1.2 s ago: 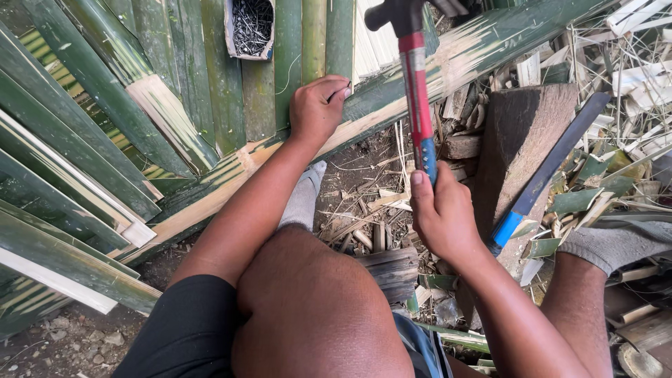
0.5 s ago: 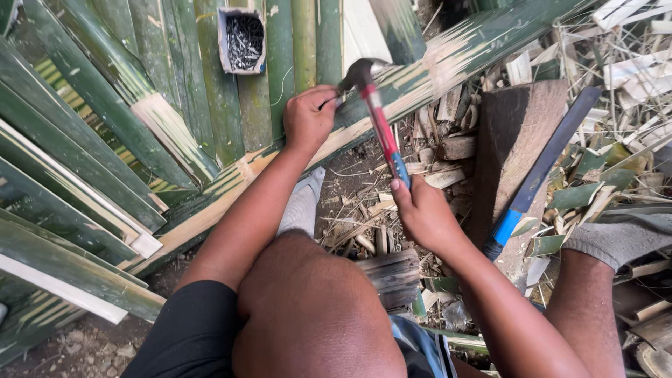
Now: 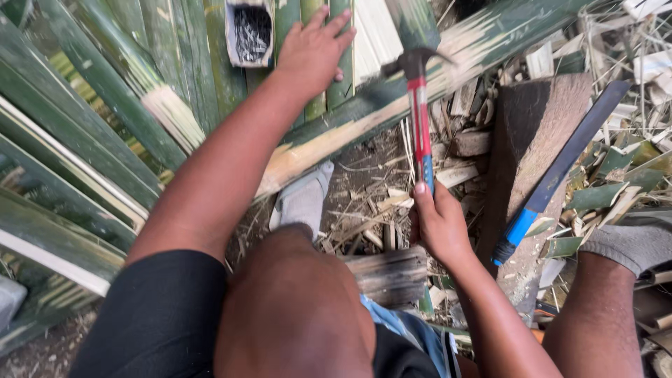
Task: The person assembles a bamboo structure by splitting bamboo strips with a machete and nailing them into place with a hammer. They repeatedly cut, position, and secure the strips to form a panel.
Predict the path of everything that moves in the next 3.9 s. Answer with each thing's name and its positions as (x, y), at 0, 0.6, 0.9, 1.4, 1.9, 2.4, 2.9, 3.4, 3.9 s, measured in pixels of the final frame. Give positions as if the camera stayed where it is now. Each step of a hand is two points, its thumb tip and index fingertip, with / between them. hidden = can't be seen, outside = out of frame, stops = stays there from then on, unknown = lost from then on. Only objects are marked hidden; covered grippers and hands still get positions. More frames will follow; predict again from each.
claw hammer with red and blue handle: (420, 121) (403, 122) (403, 121) (402, 122) (449, 96) (477, 104) (434, 109) (397, 103) (430, 63)
left hand: (334, 81)/(354, 30) (327, 84)/(354, 29) (327, 84)/(353, 31) (327, 85)/(352, 31) (326, 86)/(350, 32) (324, 85)/(348, 32) (326, 95)/(348, 41) (330, 110)/(345, 36) (329, 111)/(344, 37)
right hand: (418, 186)/(414, 203) (408, 167)/(403, 185) (412, 162)/(406, 182) (415, 163)/(409, 181) (439, 180)/(432, 184) (426, 177)/(426, 186) (431, 180)/(438, 189) (422, 155)/(427, 167) (441, 130)/(443, 146)

